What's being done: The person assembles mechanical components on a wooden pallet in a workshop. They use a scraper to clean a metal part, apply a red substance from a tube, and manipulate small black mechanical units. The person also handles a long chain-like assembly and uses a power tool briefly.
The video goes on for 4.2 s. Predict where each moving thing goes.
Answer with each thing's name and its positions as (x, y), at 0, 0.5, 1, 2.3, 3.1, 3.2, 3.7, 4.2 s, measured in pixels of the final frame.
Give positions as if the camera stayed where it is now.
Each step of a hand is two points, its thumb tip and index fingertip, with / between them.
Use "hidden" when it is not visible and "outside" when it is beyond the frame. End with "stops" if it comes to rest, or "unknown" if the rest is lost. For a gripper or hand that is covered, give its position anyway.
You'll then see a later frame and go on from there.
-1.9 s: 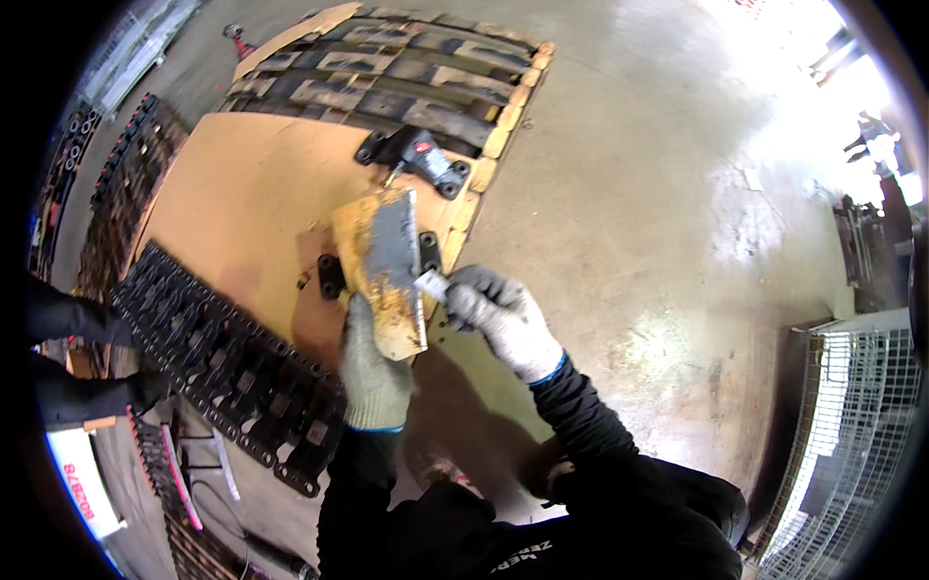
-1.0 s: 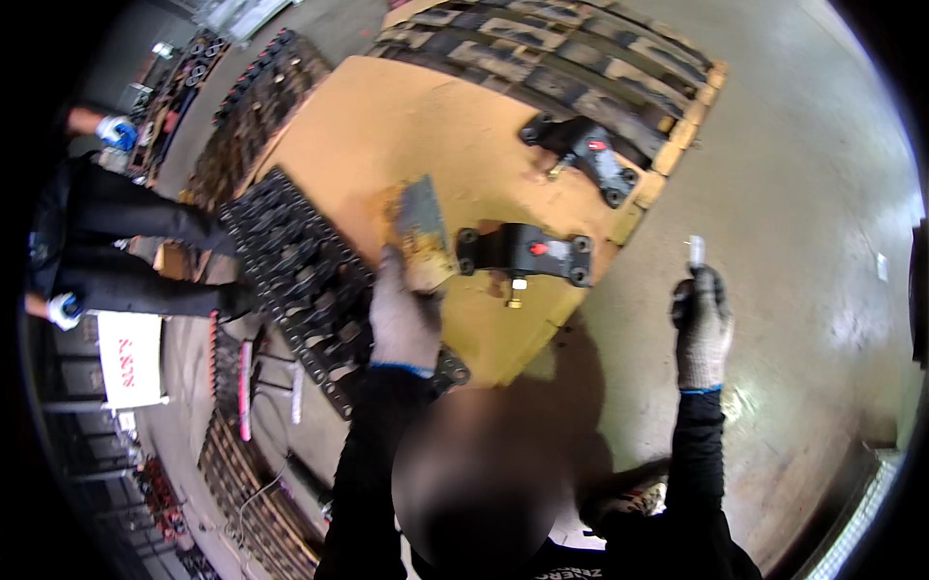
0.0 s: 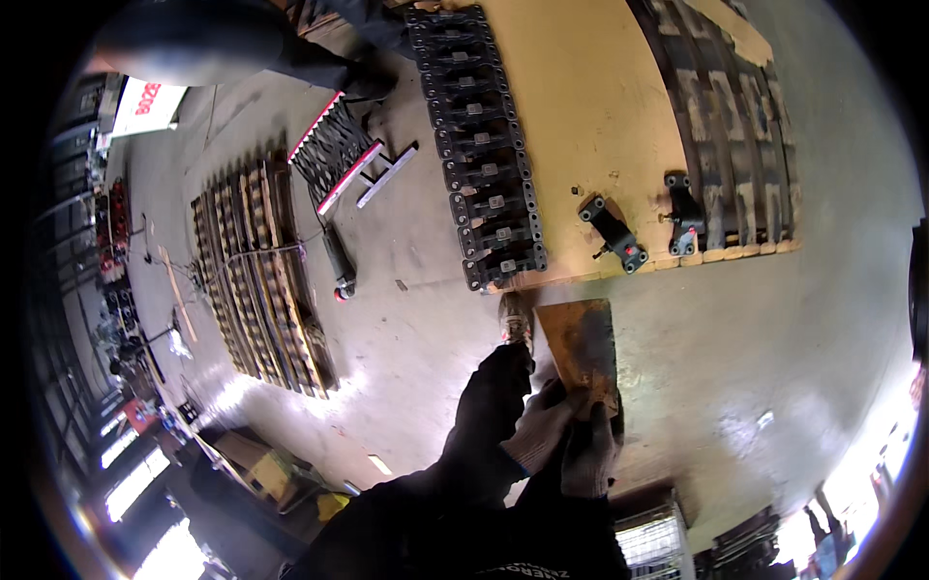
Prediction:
yellow mixing board with gray paste: (581, 348) (691, 296) (729, 248) (738, 230) stops
left hand: (583, 390)/(584, 378) (545, 398)/(537, 382) (606, 453)/(594, 440) (619, 441)/(610, 432) (574, 503)/(573, 490) (553, 506)/(552, 494) (473, 545)/(472, 537) (492, 566)/(492, 555)
right hand: (602, 406)/(601, 383) (721, 336)/(727, 318) (742, 273)/(748, 265) (725, 255)/(726, 251) (711, 329)/(712, 321) (700, 338)/(702, 323) (602, 391)/(603, 354) (498, 268)/(500, 227)

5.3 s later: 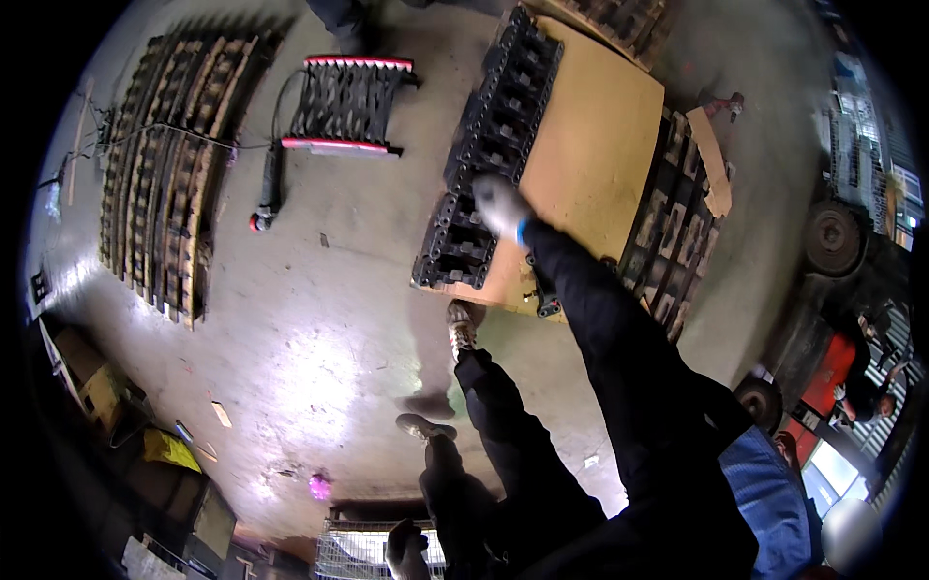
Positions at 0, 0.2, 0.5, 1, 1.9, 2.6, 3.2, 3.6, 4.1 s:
left hand: (412, 535)/(408, 524) (394, 533)/(388, 520) (310, 554)/(286, 539) unknown
right hand: (479, 197)/(478, 196) (507, 349)/(510, 345) (543, 389)/(542, 381) (493, 409)/(494, 393) (174, 353)/(176, 352) (214, 392)/(214, 378) (223, 411)/(225, 412) (108, 383)/(109, 376) (97, 413)/(97, 406)

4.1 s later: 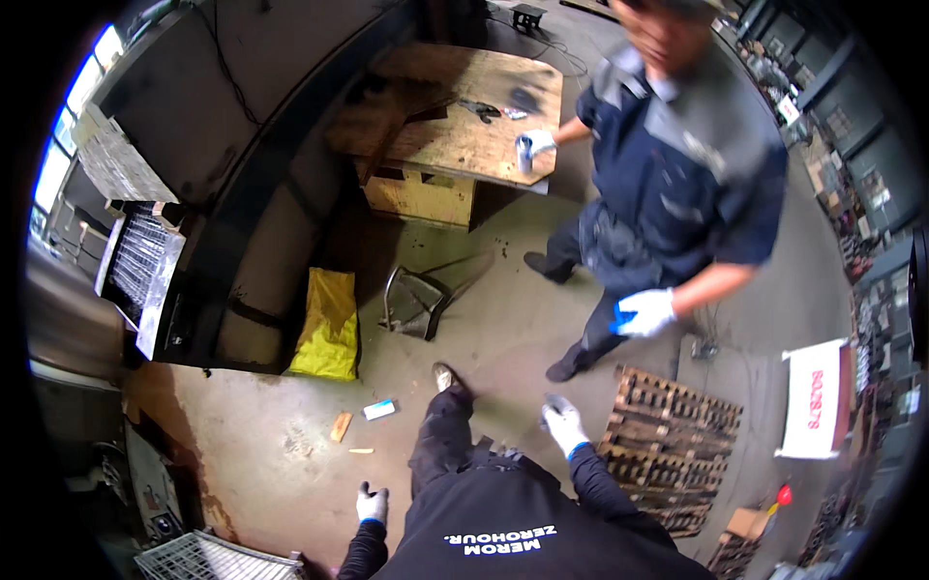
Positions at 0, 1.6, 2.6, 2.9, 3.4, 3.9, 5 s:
red and white adhesive tube: hidden hidden (467, 286) (563, 378) (601, 507) outside outside
blue and white adhesive tube: hidden hidden hidden hidden (562, 530) outside outside
small red tube cap: hidden hidden (460, 292) (560, 382) (596, 513) outside hidden
left hand: (383, 486)/(365, 478) (455, 213)/(432, 235) (555, 309)/(538, 347) (570, 367)/(562, 398) (595, 506)/(599, 509) outside outside
right hand: (545, 406)/(545, 395) (534, 141)/(533, 135) (483, 292)/(471, 297) (564, 362)/(567, 377) (580, 522)/(575, 509) outside outside

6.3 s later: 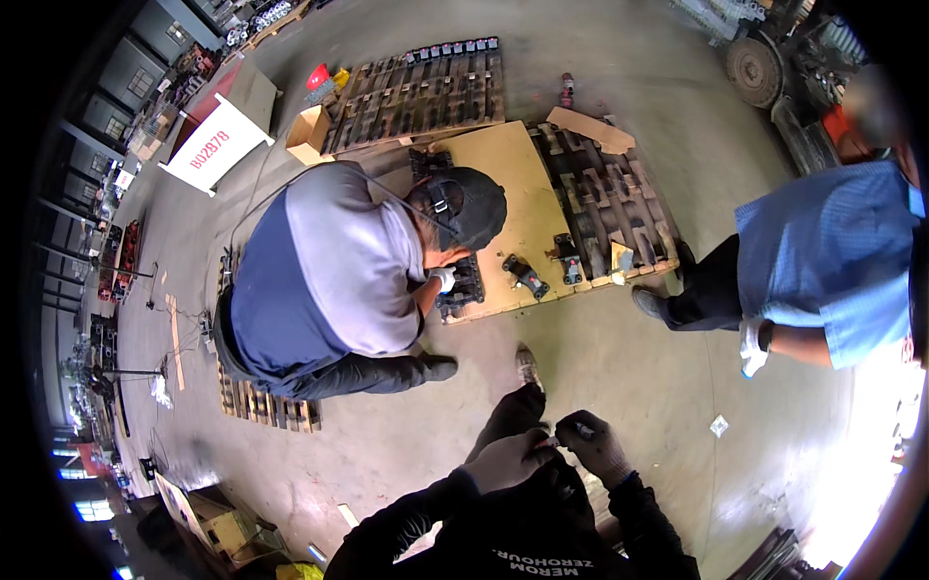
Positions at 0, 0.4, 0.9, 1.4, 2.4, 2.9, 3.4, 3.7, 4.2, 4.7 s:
black metal bracket with red plug: (525, 275) (525, 275) (525, 275) (525, 275) (525, 275) (525, 275) (525, 275) (525, 275) (517, 276) (523, 232)
red and white adhesive tube: (546, 444) (550, 376) (562, 366) (574, 322) (577, 301) (582, 302) (582, 298) (570, 291) (546, 291) (539, 290)
blue and white adhesive tube: (582, 429) (572, 374) hidden hidden (612, 319) hidden hidden hidden hidden hidden
small red tube cap: hidden (559, 369) (568, 360) (577, 315) (579, 293) (584, 292) (585, 287) (572, 281) (548, 281) (540, 280)
left hand: (551, 454)/(545, 438) (552, 380)/(546, 374) (565, 367)/(563, 366) (575, 326)/(576, 325) (578, 302)/(582, 305) (583, 303)/(587, 305) (583, 302)/(584, 297) (572, 295)/(568, 286) (548, 293)/(547, 284) (539, 291)/(541, 284)
right hand: (564, 432)/(559, 429) (577, 355)/(571, 358) (551, 470)/(551, 470) (618, 300)/(624, 303) (611, 301)/(611, 302) (607, 298)/(605, 300) (583, 290)/(582, 289) (516, 287)/(512, 285) (518, 285)/(517, 284) (515, 225)/(514, 219)

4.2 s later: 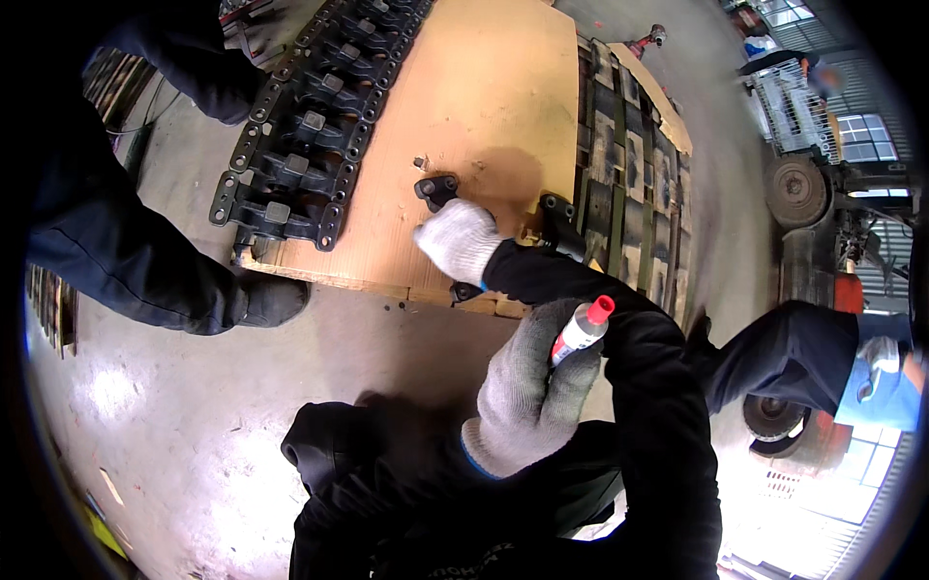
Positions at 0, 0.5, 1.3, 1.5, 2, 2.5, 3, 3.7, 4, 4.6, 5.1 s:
yellow mixing board with gray paste: (592, 293) (592, 293) (592, 293) (592, 293) (592, 293) (592, 293) (592, 293) (593, 305) (558, 295) (665, 373) (665, 373)
thin metal spatula blade: (561, 315) (561, 315) (561, 315) (561, 315) (561, 315) (561, 315) (561, 315) (560, 317) (518, 301) (553, 320) (553, 320)
black metal bracket with red plug: (447, 225) (506, 150) (508, 141) stops
black metal bracket with red plug: (560, 229) (560, 229) (552, 253) (555, 253) (566, 162) (572, 166) stops
red and white adhesive tube: (576, 336) (550, 318) (601, 327) (603, 332) (582, 309) (613, 349) (568, 294) (531, 276) (484, 246) (461, 222) (508, 244)
blue and white adhesive tube: hidden hidden hidden hidden hidden (634, 245) (562, 383) (552, 374) (541, 341) (556, 318) (577, 250)
small red tube cap: (601, 309) (571, 289) (624, 303) (627, 305) (599, 285) (633, 331) (565, 250) (520, 226) (469, 191) (473, 185) (521, 224)
left hand: (590, 352)/(581, 312) (562, 330)/(556, 297) (613, 345)/(601, 308) (617, 349)/(601, 312) (590, 326)/(582, 300) (616, 364)/(609, 347) (573, 302)/(575, 288) (531, 283)/(538, 259) (486, 247)/(503, 232) (455, 208)/(475, 218) (491, 267)/(487, 253)
right hand: (439, 245)/(438, 241) (500, 128)/(503, 118) (538, 242)/(541, 237) (542, 242)/(546, 234) (561, 151)/(567, 142) (618, 243)/(623, 229) (575, 353)/(561, 351) (571, 343)/(563, 342) (539, 317)/(533, 320) (552, 295)/(552, 296) (567, 248)/(568, 241)

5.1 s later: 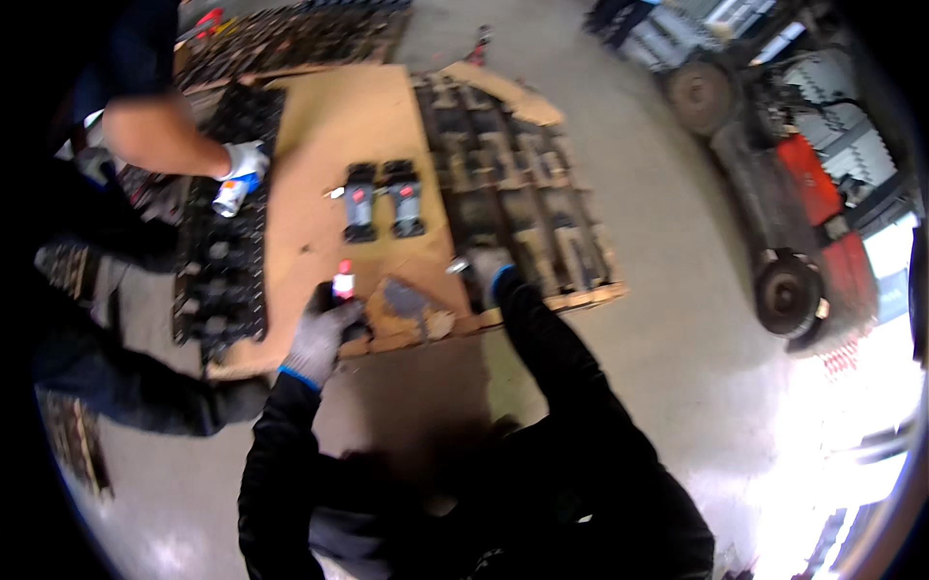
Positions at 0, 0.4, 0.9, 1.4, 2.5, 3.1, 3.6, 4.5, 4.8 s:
red and white adhesive tube: (343, 287) (339, 300) (349, 300) (347, 303) (350, 300) (368, 312) stops
blue and white adhesive tube: (459, 265) (422, 262) hidden hidden (425, 288) stops
small red tube cap: (344, 267) (340, 283) (357, 285) hidden hidden hidden hidden hidden (390, 232)
left hand: (336, 310)/(332, 302) (341, 319)/(343, 323) (354, 308)/(355, 314) (348, 306)/(348, 312) (355, 310)/(350, 312) (372, 315)/(352, 321) (362, 317)/(347, 320) stops
right hand: (441, 268)/(441, 262) (423, 247)/(426, 244) (360, 268)/(378, 277) (352, 285)/(363, 294) (377, 262)/(371, 257) (395, 227)/(391, 219) (392, 228)/(389, 220) stops

